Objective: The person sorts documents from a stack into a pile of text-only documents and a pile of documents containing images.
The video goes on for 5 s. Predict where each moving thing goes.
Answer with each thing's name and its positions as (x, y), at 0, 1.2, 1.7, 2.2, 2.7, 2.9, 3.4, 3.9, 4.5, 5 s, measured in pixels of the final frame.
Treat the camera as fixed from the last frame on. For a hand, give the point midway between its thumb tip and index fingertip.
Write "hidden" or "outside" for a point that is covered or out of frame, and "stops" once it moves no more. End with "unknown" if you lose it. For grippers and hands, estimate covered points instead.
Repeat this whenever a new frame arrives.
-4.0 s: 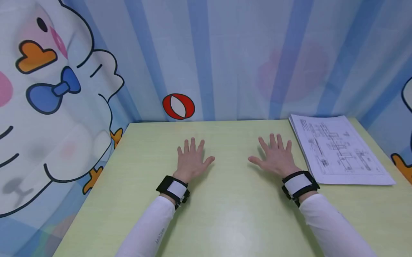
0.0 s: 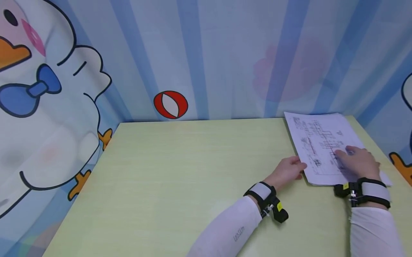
technical drawing sheet: (328, 147) (308, 144) (295, 134) (267, 123) (235, 127) (224, 126) (195, 132) (180, 145) (177, 152) (177, 152)
left hand: (298, 159) (282, 157) (267, 152) (240, 144) (209, 146) (198, 145) (172, 149) (158, 159) (152, 160) (152, 161)
right hand: (332, 147) (309, 144) (302, 136) (285, 131) (253, 138) (242, 138) (215, 145) (204, 153) (199, 154) (199, 157)

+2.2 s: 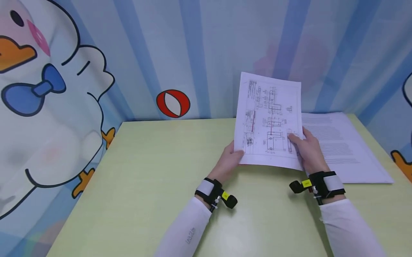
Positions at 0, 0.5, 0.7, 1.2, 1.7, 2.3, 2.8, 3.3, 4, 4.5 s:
technical drawing sheet: (269, 121) (238, 125) (227, 124) (198, 131) (184, 144) (180, 150) stops
left hand: (242, 142) (211, 145) (201, 143) (175, 148) (161, 157) (155, 158) (155, 159) (155, 159) (176, 147) (210, 143)
right hand: (287, 129) (255, 136) (244, 137) (218, 143) (206, 151) (202, 152) (201, 155) (203, 157) (218, 151) (249, 138)

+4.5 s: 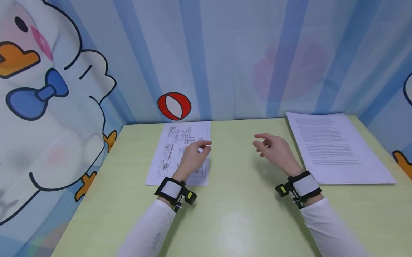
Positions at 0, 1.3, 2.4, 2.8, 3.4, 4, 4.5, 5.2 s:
text-only sheet: (334, 146) (334, 146) (332, 147) (332, 147) (316, 145) (294, 131) (270, 128) (253, 147)
left hand: (212, 144) (284, 162) (302, 164) (301, 164) (291, 159) (266, 152) (242, 149) (225, 159)
right hand: (250, 139) (326, 130) (330, 141) (335, 142) (320, 141) (313, 130) (288, 135) (270, 147)

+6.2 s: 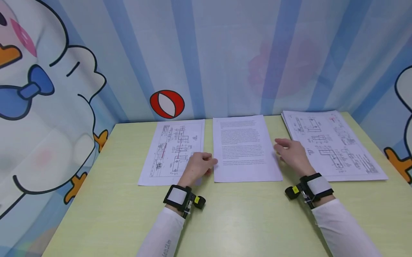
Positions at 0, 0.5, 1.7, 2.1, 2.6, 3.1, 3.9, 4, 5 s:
technical drawing sheet: (329, 143) (329, 143) (329, 143) (329, 143) (329, 143) (330, 141) (319, 138) (316, 138) (285, 122)
left hand: (215, 157) (223, 148) (282, 153) (294, 161) (298, 163) (299, 163) (288, 158) (287, 158) (246, 145)
right hand: (270, 141) (274, 134) (328, 132) (339, 140) (336, 146) (331, 147) (321, 144) (319, 142) (294, 127)

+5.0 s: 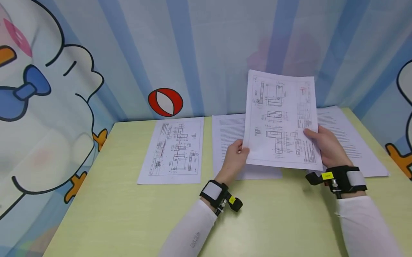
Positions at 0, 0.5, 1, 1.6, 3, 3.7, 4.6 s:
technical drawing sheet: (282, 120) (248, 123) (218, 125) (186, 131) (174, 148) stops
left hand: (246, 143) (219, 140) (193, 139) (165, 146) (147, 153) (166, 140) (223, 140)
right hand: (294, 124) (265, 126) (237, 131) (207, 141) (195, 148) (214, 137) (266, 125)

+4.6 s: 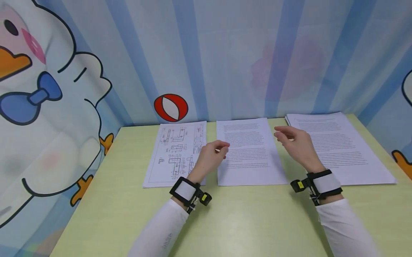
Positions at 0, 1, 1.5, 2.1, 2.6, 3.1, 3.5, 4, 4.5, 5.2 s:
text-only sheet: (334, 147) (334, 147) (334, 147) (334, 147) (331, 147) (321, 146) (314, 143) (313, 134) (289, 124) (256, 129)
left hand: (227, 145) (284, 157) (293, 160) (302, 164) (303, 163) (297, 162) (289, 158) (281, 154) (258, 147) (232, 153)
right hand: (270, 130) (325, 135) (339, 144) (342, 147) (342, 147) (336, 145) (331, 142) (330, 133) (302, 134) (275, 138)

